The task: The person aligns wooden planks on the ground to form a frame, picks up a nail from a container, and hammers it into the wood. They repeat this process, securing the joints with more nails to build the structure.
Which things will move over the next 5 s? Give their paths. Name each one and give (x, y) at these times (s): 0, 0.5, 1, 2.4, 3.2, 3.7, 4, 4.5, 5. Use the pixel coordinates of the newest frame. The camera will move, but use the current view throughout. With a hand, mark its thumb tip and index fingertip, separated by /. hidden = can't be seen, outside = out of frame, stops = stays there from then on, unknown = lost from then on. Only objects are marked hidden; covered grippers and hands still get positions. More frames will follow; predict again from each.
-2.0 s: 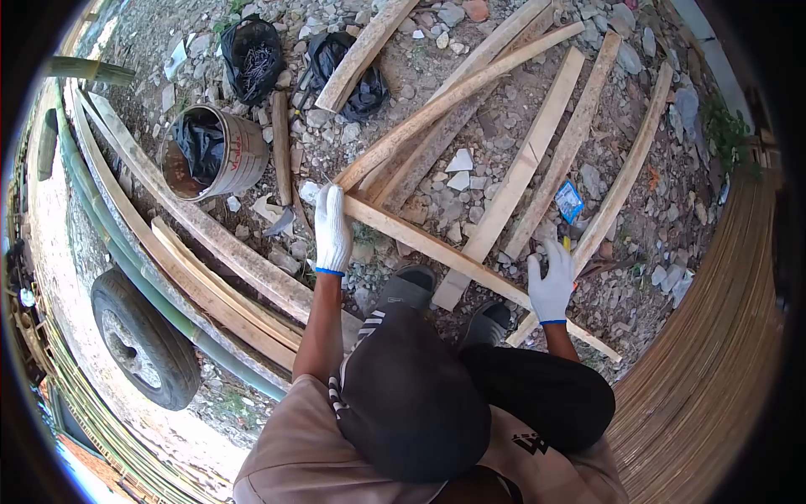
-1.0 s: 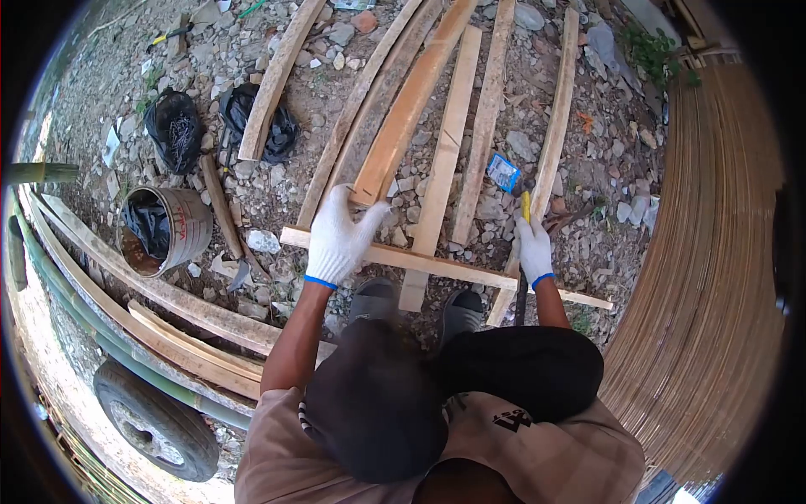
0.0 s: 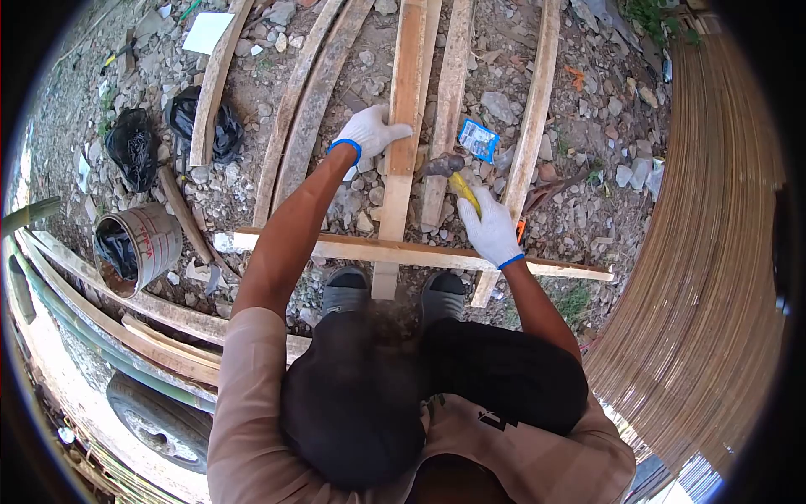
long orange-brown wooden plank: (408, 69) (408, 78) (407, 72) (407, 73) (385, 49) (296, 50) (272, 71) (282, 81) (296, 96)
pale wooden crosspiece plank: (422, 256) (422, 256) (422, 256) (422, 256) (426, 255) (416, 261) (418, 242) (424, 238) (425, 244)
yellow-handled hammer: (472, 202) (454, 198) (460, 192) (459, 186) (496, 204) stops
left hand: (410, 129)/(386, 121) (412, 132)/(385, 125) (411, 130)/(383, 120) (411, 129)/(386, 131) (366, 79)/(397, 92) (254, 99)/(294, 103) (233, 122)/(264, 127) (251, 145)/(272, 153) (266, 154)/(272, 157)
right hand: (462, 202)/(468, 191) (447, 200)/(457, 191) (453, 195)/(463, 187) (441, 188)/(454, 181) (410, 262)/(413, 233) (404, 278)/(411, 254) (415, 263)/(421, 236) (420, 263)/(430, 243) (421, 268)/(429, 245)

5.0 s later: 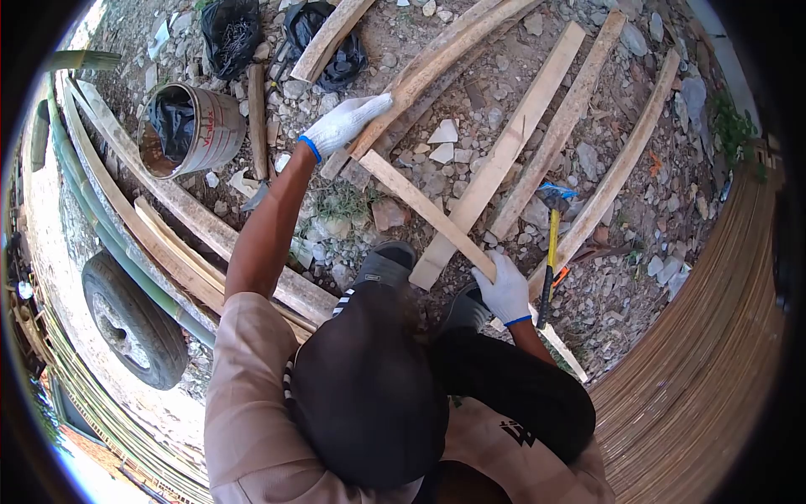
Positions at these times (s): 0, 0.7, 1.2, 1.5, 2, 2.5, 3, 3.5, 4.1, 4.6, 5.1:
long orange-brown wooden plank: (441, 63) (437, 68) (437, 67) (435, 70) (435, 71) (438, 70) (436, 69) (428, 71) (419, 78) (424, 80) (426, 79)
left hand: (392, 101)/(385, 107) (363, 143)/(350, 129) (345, 171)/(337, 157) (333, 167)/(345, 166) (335, 165)/(344, 160) (338, 163)/(347, 158) (333, 156)/(346, 155) (322, 158)/(353, 145) (331, 155)/(357, 145) stops

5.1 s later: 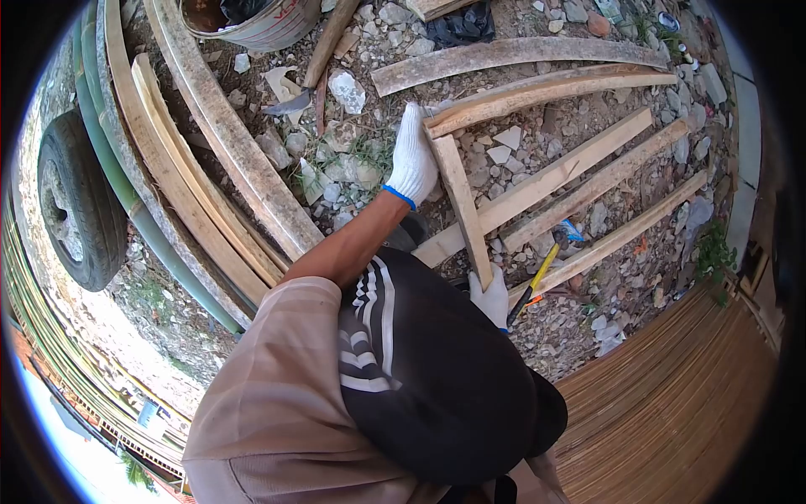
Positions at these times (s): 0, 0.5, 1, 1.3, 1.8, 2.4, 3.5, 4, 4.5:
long orange-brown wooden plank: (542, 92) (545, 90) (552, 90) (546, 93) (561, 93) (541, 95) (538, 85) (520, 92) (519, 95)
pale wooden crosspiece plank: (480, 258) (480, 253) (480, 251) (492, 260) (496, 282) (495, 263) (469, 244) stops
yellow-handled hammer: (544, 267) (544, 267) (544, 267) (544, 267) (544, 267) (544, 267) (546, 58) (480, 40) (486, 49)
left hand: (412, 107)/(439, 110) (461, 122)/(435, 110) (442, 112)/(432, 109) (442, 107)/(438, 109) (442, 108)/(443, 107) (442, 107)/(447, 114) (454, 114)/(442, 114) stops
right hand: (473, 274)/(488, 264) (473, 274)/(490, 264) (483, 279)/(499, 262) (604, 296)/(606, 234) outside/(672, 391) (549, 227)/(555, 220) (546, 56)/(535, 24) (456, 47)/(440, 35) (459, 55)/(446, 45)

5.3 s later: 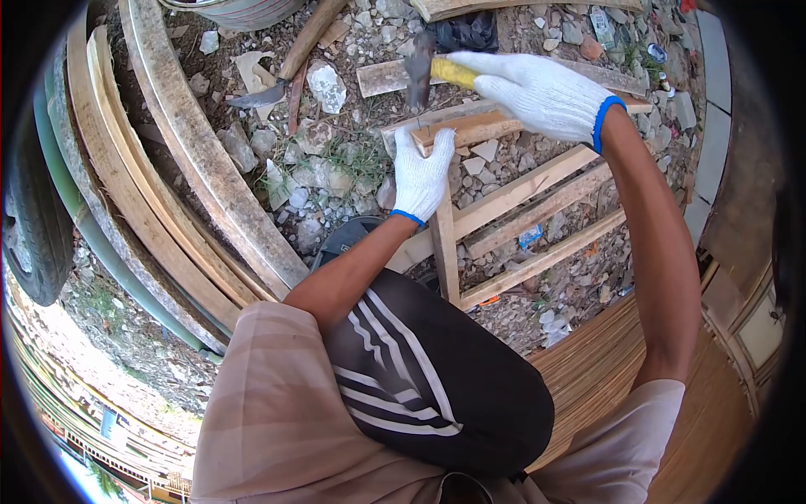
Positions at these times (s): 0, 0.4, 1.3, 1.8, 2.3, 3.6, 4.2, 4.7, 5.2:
long orange-brown wooden plank: (514, 125) (506, 130) (514, 125) (517, 123) (523, 122) (489, 137) (517, 124) (511, 124) (520, 121)
yellow-handled hammer: (504, 88) (507, 106) (502, 92) (496, 76) (518, 68) (500, 122) (506, 78) (523, 99) (544, 159)
left hand: (449, 133)/(434, 135) (449, 131)/(432, 132) (450, 135)/(430, 133) (449, 134)/(431, 132) (450, 134)/(431, 133) (450, 135)/(431, 132) (450, 136)/(431, 132) (449, 143)/(423, 129) (438, 177)/(411, 137)
right hand: (479, 68)/(461, 43) (473, 86)/(455, 64) (473, 80)/(455, 51) (480, 66)/(460, 45) (495, 70)/(480, 41) (483, 104)/(469, 76) (498, 78)/(482, 50) (513, 98)/(512, 68) (540, 156)/(541, 137)

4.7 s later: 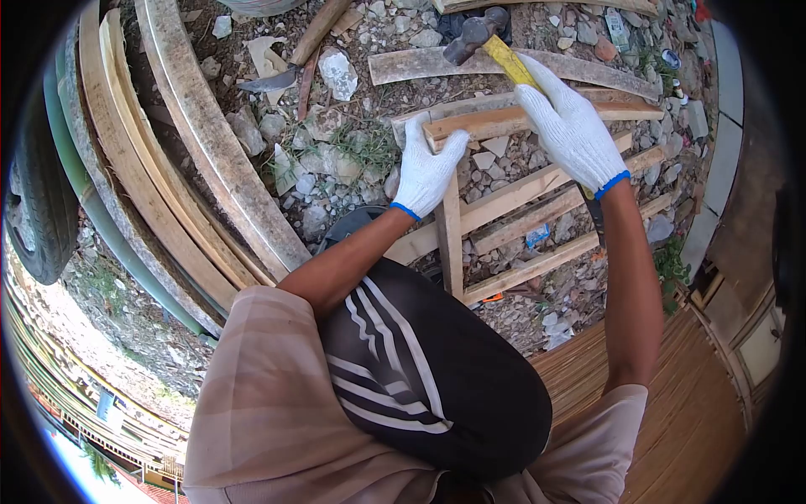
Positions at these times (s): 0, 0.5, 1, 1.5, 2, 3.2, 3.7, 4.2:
long orange-brown wooden plank: (523, 118) (531, 115) (520, 120) (510, 126) (520, 125) (536, 127) stops
yellow-handled hammer: (535, 91) (555, 154) (520, 87) (508, 90) (514, 91) (510, 85) (513, 98) (509, 58)
left hand: (459, 135)/(434, 120) (447, 168)/(421, 127) (456, 146)/(424, 122) (457, 138)/(428, 120) (456, 141)/(431, 128) (464, 152)/(432, 141) (463, 155)/(436, 144) (464, 179)/(445, 163)
right hand: (525, 90)/(524, 61) (550, 151)/(552, 133) (518, 85)/(511, 68) (490, 73)/(465, 55) (483, 72)/(464, 52) (489, 56)/(469, 42) (485, 71)/(465, 56) (498, 45)/(483, 20)

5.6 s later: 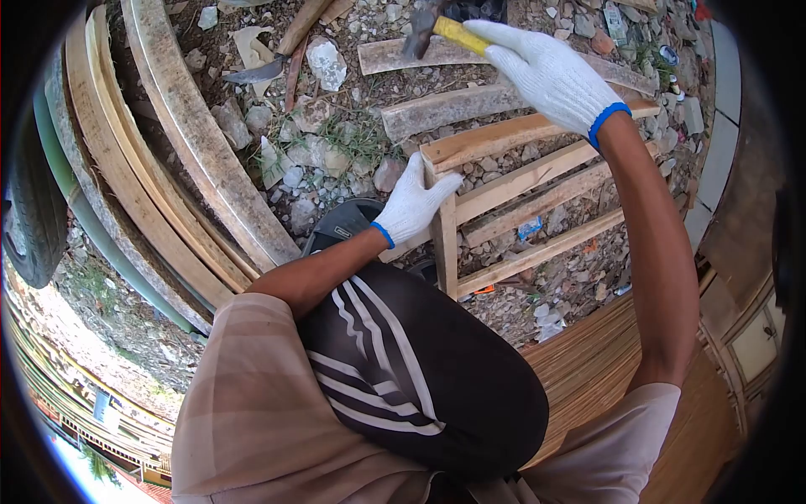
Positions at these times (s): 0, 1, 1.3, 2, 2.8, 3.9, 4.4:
long orange-brown wooden plank: (535, 129) (515, 139) (534, 131) (512, 153) (541, 132) (560, 101) (560, 101)
pale wooden crosspiece plank: (448, 275) (449, 275) (450, 276) (455, 281) (454, 278) (455, 257) (450, 238)
yellow-handled hammer: (504, 55) (508, 118) (518, 55) (508, 127) (564, 128) (535, 190) (530, 131)
left hand: (458, 180)/(437, 160) (460, 183)/(439, 161) (460, 185)/(439, 161) (464, 189)/(444, 161) (464, 186)/(440, 162) (450, 158)/(402, 114) (441, 130)/(406, 135)
right hand: (489, 58)/(470, 34) (493, 100)/(471, 70) (512, 64)/(495, 33) (493, 108)/(470, 91) (560, 135)/(562, 106) (527, 185)/(536, 165) (525, 130)/(526, 115)

